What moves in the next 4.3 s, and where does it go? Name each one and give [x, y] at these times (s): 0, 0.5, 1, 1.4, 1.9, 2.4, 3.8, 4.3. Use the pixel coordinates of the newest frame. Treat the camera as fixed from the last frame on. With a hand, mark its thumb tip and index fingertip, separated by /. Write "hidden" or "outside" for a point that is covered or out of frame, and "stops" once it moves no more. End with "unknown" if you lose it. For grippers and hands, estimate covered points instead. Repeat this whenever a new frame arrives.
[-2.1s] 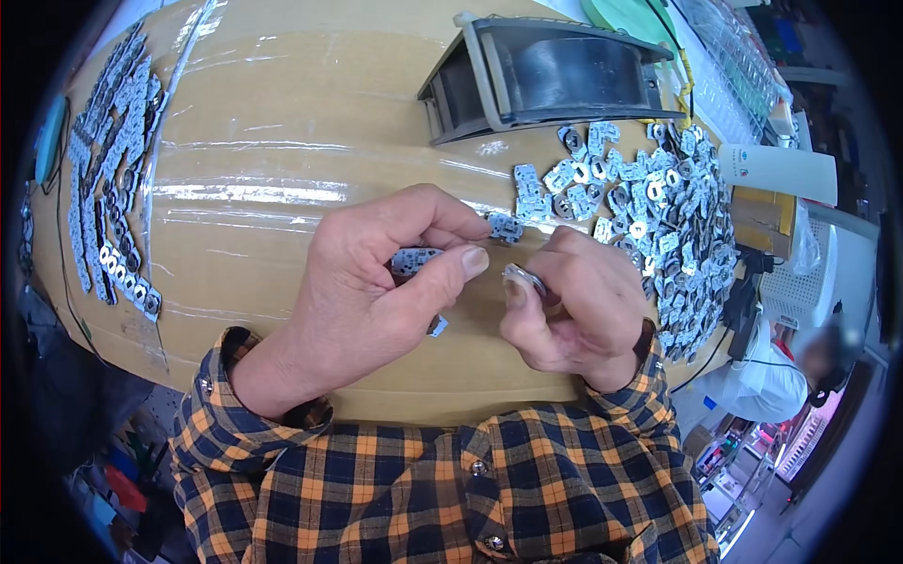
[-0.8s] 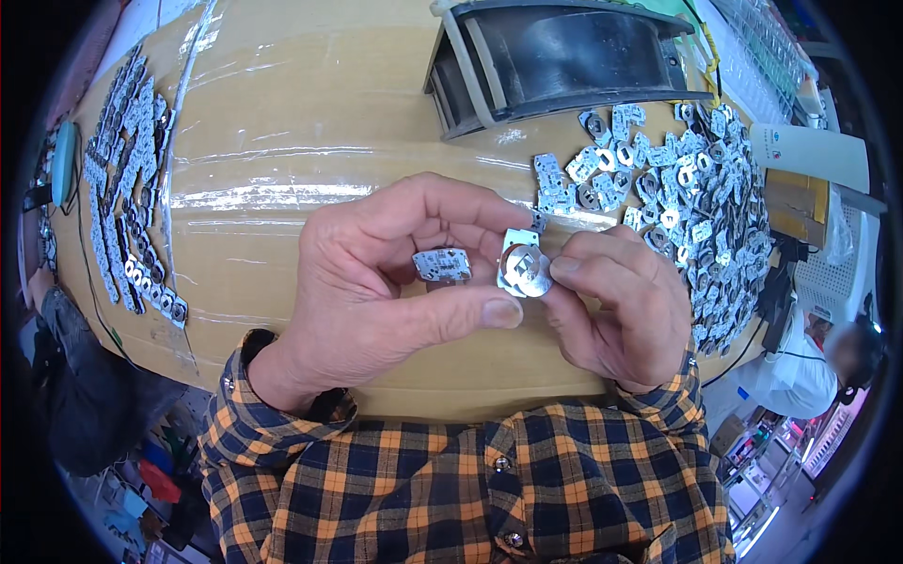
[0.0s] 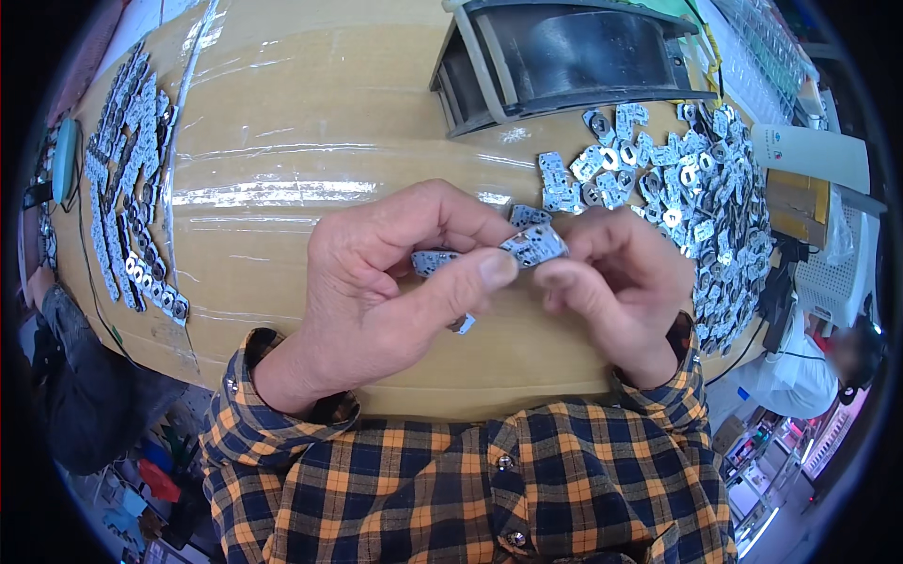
small white circuit board: [533, 245] [518, 245] [534, 250] [532, 266] [538, 242] [531, 254] [524, 264] [536, 255]
small white circuit board: [435, 262] [431, 275] [432, 262] [435, 267] [432, 266] [438, 275] [443, 264] [440, 234]
left hand: [508, 269]/[506, 245] [502, 268]/[492, 273] [500, 248]/[508, 230] [504, 263]/[516, 245] [505, 271]/[503, 243] [510, 286]/[506, 263] [503, 271]/[509, 234] [448, 253]/[487, 186]
right hand: [543, 275]/[558, 256] [545, 238]/[541, 255] [562, 231]/[556, 261] [556, 245]/[550, 273] [565, 222]/[559, 260] [555, 230]/[553, 264] [530, 262]/[538, 265] [535, 254]/[549, 252]

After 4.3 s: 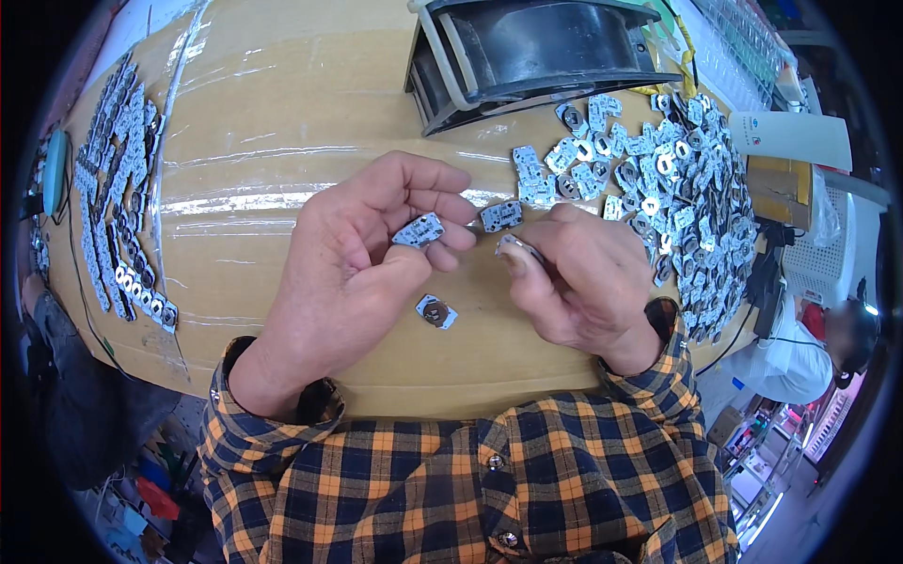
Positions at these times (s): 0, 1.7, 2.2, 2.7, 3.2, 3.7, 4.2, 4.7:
small white circuit board: [418, 231] [480, 256] [485, 254] [493, 246] [496, 271] [495, 265] [522, 263] [528, 267]
silver coin cell battery: hidden hidden hidden [600, 229] [515, 277] [525, 271] hidden hidden
left hand: [426, 250]/[462, 183] [473, 261]/[488, 227] [475, 257]/[485, 242] [476, 251]/[484, 239] [483, 270]/[498, 245] [486, 266]/[502, 234] [498, 282]/[512, 241] [505, 272]/[516, 273]
right hand: [513, 247]/[527, 245] [830, 205]/[828, 203] [812, 192]/[815, 195] [625, 233]/[596, 247] [519, 291]/[519, 284] [534, 273]/[524, 276] [542, 266]/[531, 281] [549, 247]/[535, 292]

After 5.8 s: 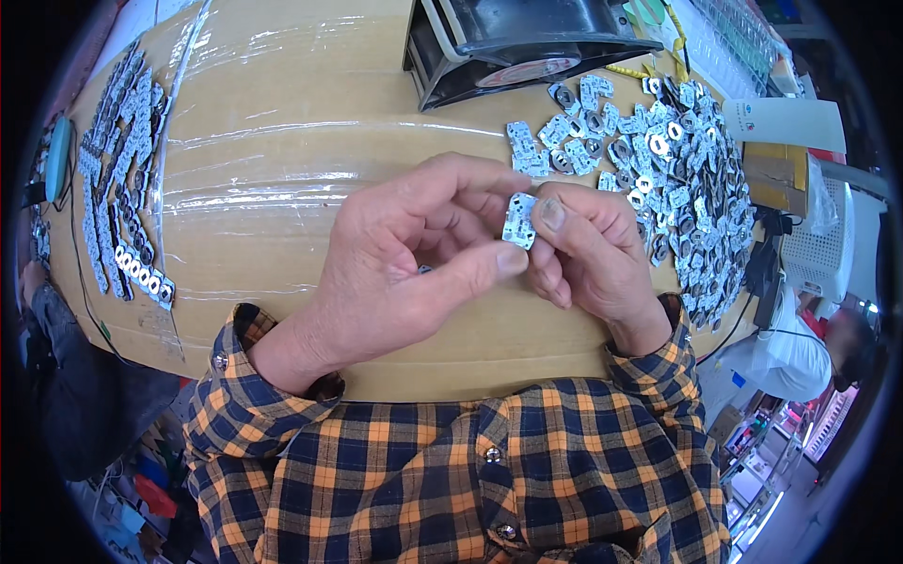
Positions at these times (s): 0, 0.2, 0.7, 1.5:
small white circuit board: [519, 221] [513, 213] [514, 220] [483, 188]
left hand: [504, 256]/[518, 183] [500, 243]/[513, 177] [503, 246]/[506, 183] [480, 213]/[476, 156]
right hand: [545, 201]/[538, 257] [562, 196]/[534, 253] [547, 214]/[538, 242] [561, 225]/[566, 204]

